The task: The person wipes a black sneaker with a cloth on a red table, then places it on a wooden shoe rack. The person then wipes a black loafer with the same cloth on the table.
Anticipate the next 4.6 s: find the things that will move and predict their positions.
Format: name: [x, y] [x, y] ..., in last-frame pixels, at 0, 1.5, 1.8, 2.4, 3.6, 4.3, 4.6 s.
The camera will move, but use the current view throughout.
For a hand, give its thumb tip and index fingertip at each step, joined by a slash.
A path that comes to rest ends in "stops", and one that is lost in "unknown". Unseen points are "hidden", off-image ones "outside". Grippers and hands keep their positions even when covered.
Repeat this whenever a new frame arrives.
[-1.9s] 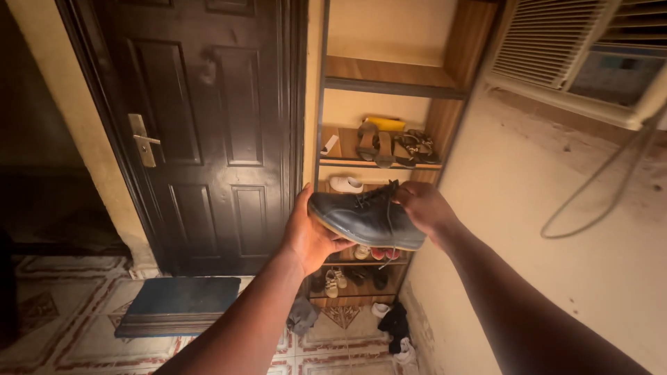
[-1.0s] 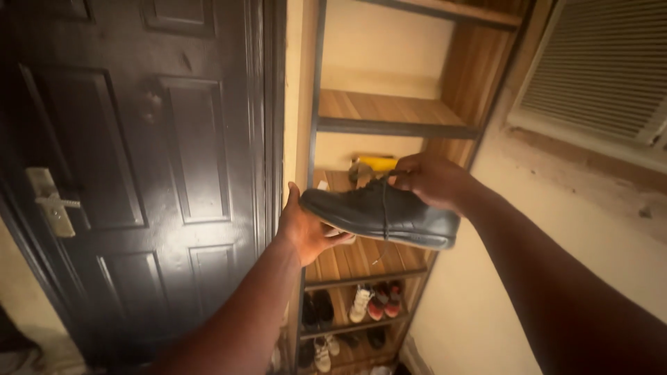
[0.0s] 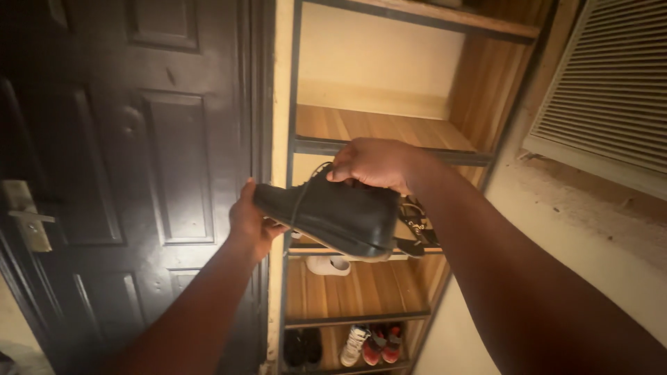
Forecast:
black leather sneaker with tan sole: [333, 214] [296, 177] [287, 178] [286, 175] [359, 124] [367, 86] [366, 85]
left hand: [247, 179]/[262, 194] [214, 169]/[213, 176] [225, 149]/[227, 151] [233, 150]/[247, 157] [352, 105]/[352, 104] [323, 82]/[321, 69] [322, 70]/[321, 53]
right hand: [337, 179]/[335, 182] [351, 151]/[358, 163] [331, 180]/[348, 173] [307, 151]/[323, 162] [370, 75]/[377, 64] [367, 39]/[376, 32] [366, 31]/[371, 25]

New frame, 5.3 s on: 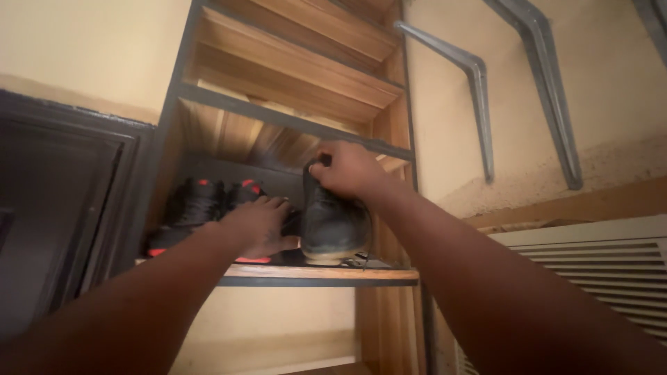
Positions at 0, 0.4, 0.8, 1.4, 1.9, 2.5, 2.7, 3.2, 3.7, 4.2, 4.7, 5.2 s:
black leather sneaker with tan sole: [333, 221] [346, 214] [333, 225] [331, 232] [320, 227] [314, 237] [330, 234] [321, 242] [324, 247] [340, 241] [336, 241] [345, 243]
black leather sneaker with tan sole: [291, 231] [299, 229] [276, 214] [289, 201] [283, 210] [303, 223] [324, 229] stops
left hand: [302, 244]/[285, 212] [306, 235]/[282, 219] [304, 249]/[286, 233] [309, 231]/[292, 224] [305, 236]/[282, 225] [305, 239]/[278, 236] [320, 211]/[305, 216] [329, 230]/[327, 224] [318, 233]/[323, 234] [329, 175]/[327, 177] [350, 166]/[341, 180] [334, 210]/[325, 212]
right hand: [312, 166]/[315, 163] [326, 172]/[326, 169] [322, 185]/[322, 181] [315, 199]/[315, 198] [330, 213]/[325, 215] [327, 235]/[321, 236] [345, 232]/[338, 232] [342, 236]/[338, 240] [339, 237]/[335, 241] [363, 236]/[357, 234] [356, 235]/[352, 236] [361, 234]/[358, 235]

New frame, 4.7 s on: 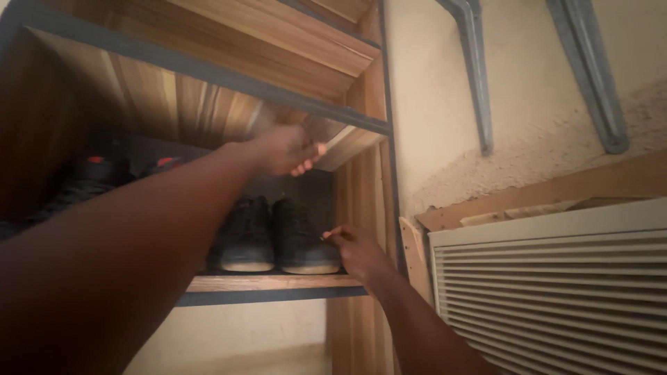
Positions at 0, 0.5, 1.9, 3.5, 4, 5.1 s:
black leather sneaker with tan sole: [305, 242] [318, 242] [320, 234] [314, 235] [314, 233] [307, 226]
black leather sneaker with tan sole: [246, 240] [246, 240] [246, 240] [246, 240] [246, 240] [249, 226]
left hand: [320, 147]/[310, 166] [305, 202]/[295, 205] [317, 185]/[308, 196] [230, 190]/[229, 191] [249, 182]/[249, 178] [284, 219]/[276, 193]

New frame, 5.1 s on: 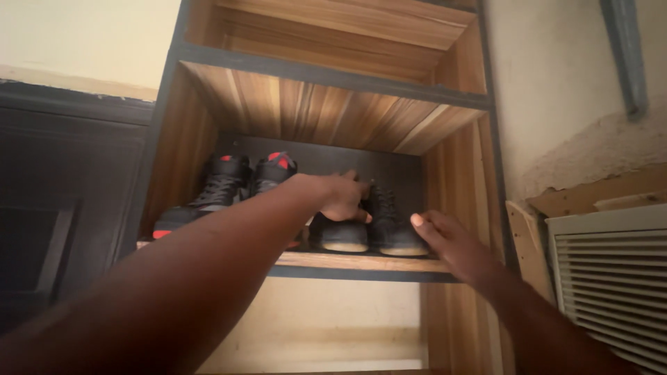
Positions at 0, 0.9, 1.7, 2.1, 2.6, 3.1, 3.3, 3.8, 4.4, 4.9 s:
black leather sneaker with tan sole: [396, 225] [386, 216] [392, 216] [401, 196] [387, 195] [348, 196] [338, 196] stops
black leather sneaker with tan sole: [342, 227] [341, 200] [350, 211] stops
left hand: [373, 219]/[364, 196] [365, 247]/[356, 218] [350, 250]/[342, 213] [305, 231]/[289, 208] [289, 237]/[277, 212] [261, 241]/[270, 206] [271, 241]/[283, 213] [263, 294]/[273, 269] [213, 347]/[232, 287] unknown
right hand: [412, 222]/[414, 235] [395, 233]/[403, 217] [399, 234]/[404, 217] [380, 218]/[389, 214] [370, 222]/[375, 221] [351, 223]/[351, 211] [335, 228]/[343, 220] [284, 292]/[320, 278] [302, 275]/[340, 257] unknown

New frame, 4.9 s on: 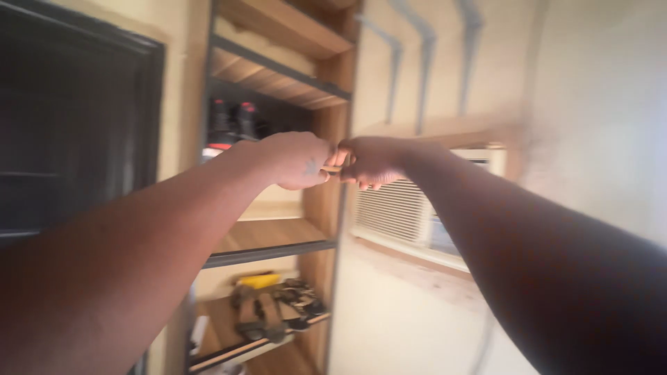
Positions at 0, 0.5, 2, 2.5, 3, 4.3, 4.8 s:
left hand: [324, 176]/[314, 174] [370, 251]/[359, 254] unknown
right hand: [339, 176]/[339, 166] [417, 262]/[395, 225] unknown

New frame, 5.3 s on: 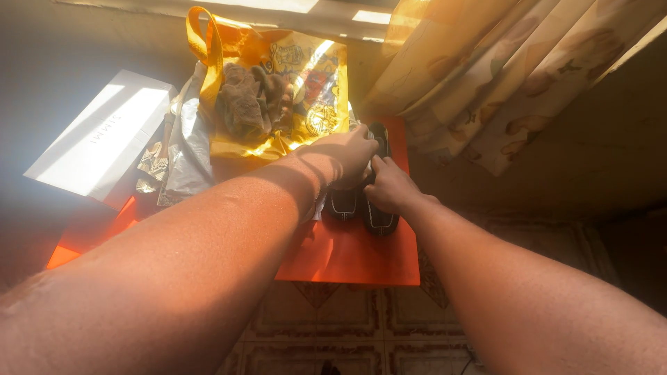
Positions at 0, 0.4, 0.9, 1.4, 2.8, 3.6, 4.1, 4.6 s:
pair of black loafers with white stitching: [365, 202] [368, 201] [367, 206] [367, 210] [451, 200] [343, 132] [38, 103] outside
beige strappy sandal: [365, 146] [365, 145] [371, 150] [360, 146] [357, 179] [351, 208] [351, 208] hidden
left hand: [361, 176]/[363, 161] [372, 158]/[370, 168] [368, 135]/[359, 152] [351, 169]/[351, 145] [369, 204]/[364, 185] [293, 119]/[280, 111] outside/[19, 61] outside
right hand: [369, 190]/[372, 173] [374, 187]/[369, 172] [372, 188]/[382, 165] [354, 191]/[367, 162] [432, 192]/[436, 187] [333, 116]/[336, 113] [149, 88]/[166, 91] [12, 87]/[51, 89]

